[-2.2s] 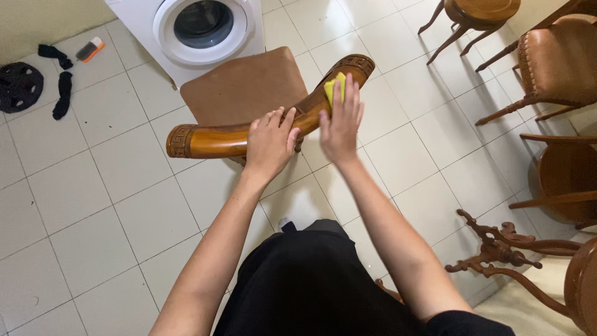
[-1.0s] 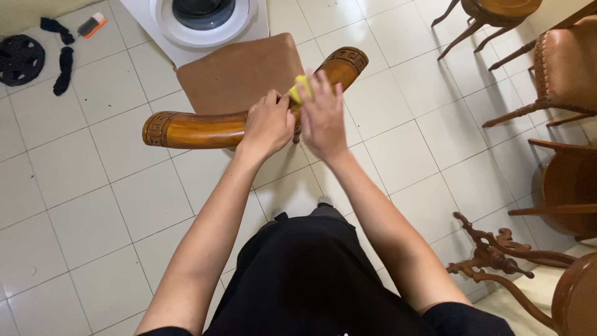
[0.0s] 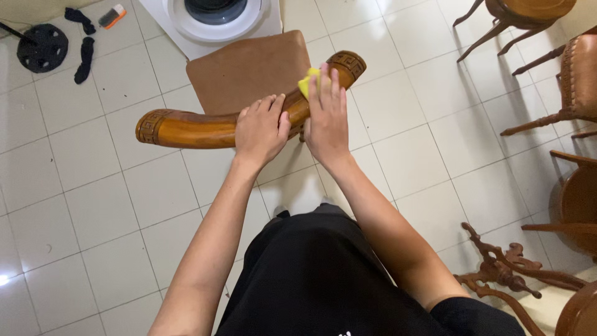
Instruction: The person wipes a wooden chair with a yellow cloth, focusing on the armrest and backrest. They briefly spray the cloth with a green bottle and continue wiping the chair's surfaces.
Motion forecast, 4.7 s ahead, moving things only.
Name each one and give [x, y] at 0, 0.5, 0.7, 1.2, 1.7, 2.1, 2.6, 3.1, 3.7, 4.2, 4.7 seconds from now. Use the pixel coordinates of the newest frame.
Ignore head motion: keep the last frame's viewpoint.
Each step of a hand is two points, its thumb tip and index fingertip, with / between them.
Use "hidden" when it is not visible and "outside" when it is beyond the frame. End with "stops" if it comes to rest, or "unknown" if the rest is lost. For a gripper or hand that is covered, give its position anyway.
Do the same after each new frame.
yellow cloth: [309, 84] [317, 84] [294, 94] [294, 102] [291, 104] [292, 106] [305, 91] [324, 78] [319, 76] [333, 68] [340, 68]
left hand: [285, 115]/[280, 96] [285, 116]/[280, 95] [285, 115]/[279, 95] [285, 115]/[278, 95] [284, 115]/[279, 95] [284, 116]/[278, 96] [284, 119]/[277, 97] [285, 119]/[279, 95] [309, 112]/[301, 84] [330, 90]/[321, 73] [331, 89]/[321, 71]
right hand: [315, 116]/[314, 74] [317, 118]/[323, 79] [299, 125]/[296, 92] [300, 128]/[296, 98] [304, 125]/[298, 94] [305, 128]/[294, 97] [315, 122]/[311, 81] [316, 103]/[329, 69] [318, 107]/[318, 74] [334, 93]/[333, 62] [342, 90]/[336, 64]

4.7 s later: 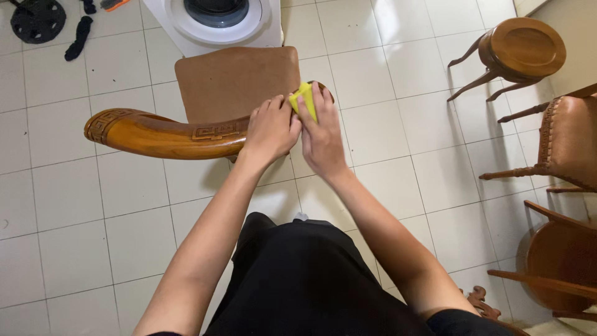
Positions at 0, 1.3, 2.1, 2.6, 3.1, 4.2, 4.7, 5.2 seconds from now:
yellow cloth: [303, 101] [323, 100] [334, 103] [332, 102] [328, 117] [323, 90] [328, 97] [334, 98]
left hand: [297, 118]/[290, 99] [310, 121]/[303, 87] [307, 124]/[301, 90] [309, 123]/[304, 89] [310, 123]/[305, 90] [309, 122]/[305, 89] [314, 120]/[308, 87] [317, 117]/[311, 81]
right hand: [304, 123]/[298, 97] [319, 125]/[316, 97] [339, 130]/[326, 99] [332, 129]/[325, 97] [327, 138]/[329, 106] [329, 114]/[324, 75] [335, 105]/[322, 78] [338, 105]/[332, 75]

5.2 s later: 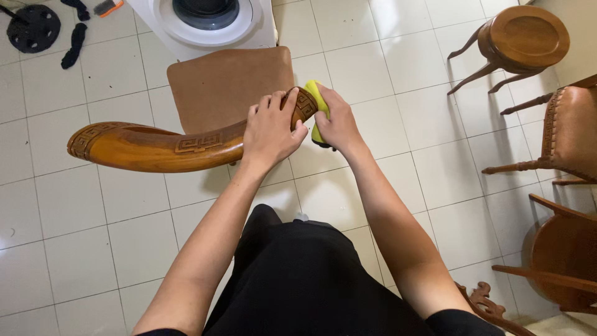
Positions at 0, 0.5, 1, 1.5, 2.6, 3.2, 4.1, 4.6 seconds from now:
yellow cloth: [318, 105] [303, 92] [311, 100] [312, 103] [325, 126] [291, 106] [295, 90] [270, 97]
left hand: [300, 126]/[293, 89] [299, 125]/[287, 93] [298, 125]/[285, 95] [298, 127]/[285, 96] [297, 128]/[284, 96] [291, 129]/[285, 103] [250, 135]/[246, 121] [231, 147]/[224, 125]
right hand: [322, 111]/[314, 81] [313, 118]/[293, 88] [320, 124]/[299, 96] [322, 130]/[305, 98] [329, 151]/[314, 122] [303, 130]/[287, 99] [294, 108]/[291, 84] [265, 116]/[268, 90]

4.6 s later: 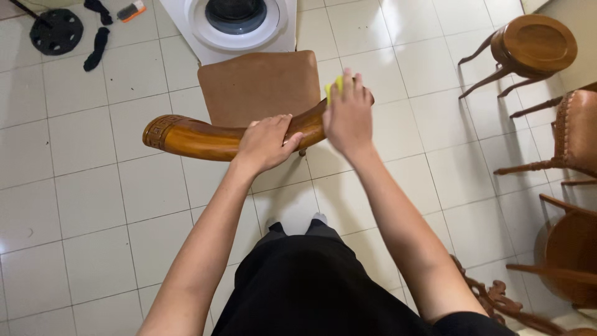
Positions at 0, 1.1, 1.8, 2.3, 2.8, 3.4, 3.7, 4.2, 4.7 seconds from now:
yellow cloth: [336, 89] [309, 108] [332, 95] [332, 96] [335, 109] [312, 125] [322, 125] [307, 127] [293, 132]
left hand: [298, 135]/[287, 116] [292, 139]/[292, 113] [292, 140]/[293, 114] [292, 140]/[292, 115] [291, 142]/[292, 116] [275, 153]/[277, 124] [261, 160]/[261, 127] [269, 167]/[259, 129] [270, 167]/[259, 130]
right hand: [331, 106]/[335, 82] [304, 128]/[309, 105] [326, 114]/[334, 90] [324, 113]/[332, 89] [324, 125]/[336, 99] [304, 147]/[309, 118] [311, 149]/[325, 110] [306, 155]/[304, 116] [298, 160]/[289, 125]

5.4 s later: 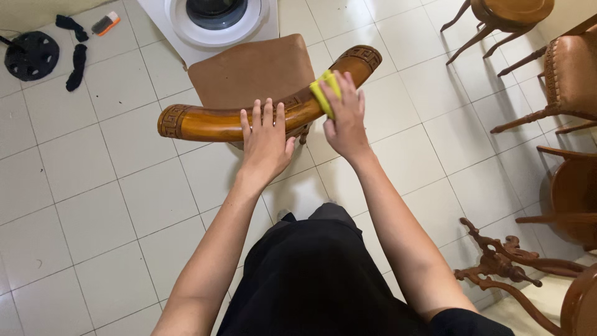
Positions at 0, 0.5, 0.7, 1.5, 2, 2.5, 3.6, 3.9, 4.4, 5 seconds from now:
yellow cloth: [326, 91] [355, 71] [372, 57] [375, 44] [368, 45] [373, 64] [369, 55] [379, 54] [411, 58] [441, 140]
left hand: [292, 140]/[278, 104] [322, 131]/[303, 96] [353, 111]/[334, 76] [392, 61]/[369, 38] [389, 51]/[364, 34] [392, 49]/[370, 34] [398, 64]/[381, 40] [409, 58]/[395, 39] [427, 73]/[420, 49] [435, 137]/[430, 128]
right hand: [333, 118]/[321, 81] [363, 96]/[352, 59] [382, 83]/[371, 45] [386, 45]/[364, 36] [383, 57]/[363, 43] [379, 70]/[363, 52] [376, 69]/[364, 46] [378, 74]/[361, 60] [407, 72]/[403, 54] [447, 135]/[442, 124]

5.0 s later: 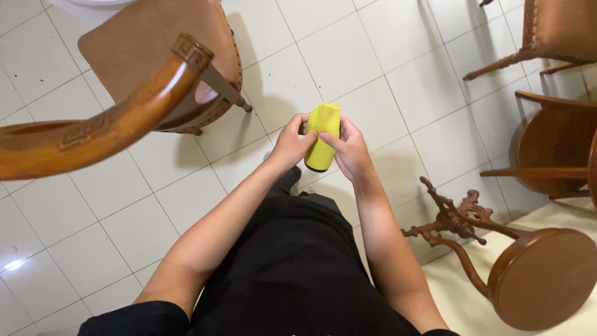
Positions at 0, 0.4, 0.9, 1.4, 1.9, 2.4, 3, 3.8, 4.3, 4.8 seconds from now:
yellow cloth: [323, 136] [321, 183] [299, 214] [255, 258] [277, 315] outside [303, 335] [304, 326] outside outside
green spray bottle: hidden hidden [314, 318] [314, 318] [314, 318] [314, 318] [314, 318] [310, 319] outside outside
left hand: [316, 133]/[315, 120] [312, 180]/[315, 169] [294, 206]/[299, 199] [251, 254]/[263, 246] [274, 305]/[279, 296] outside [305, 334]/[305, 331] [306, 326]/[306, 323] outside/[313, 335] outside
right hand: [322, 134]/[324, 116] [320, 185]/[323, 167] [298, 214]/[305, 197] [254, 259]/[268, 247] [282, 323]/[294, 315] outside outside [307, 328]/[312, 331] outside outside

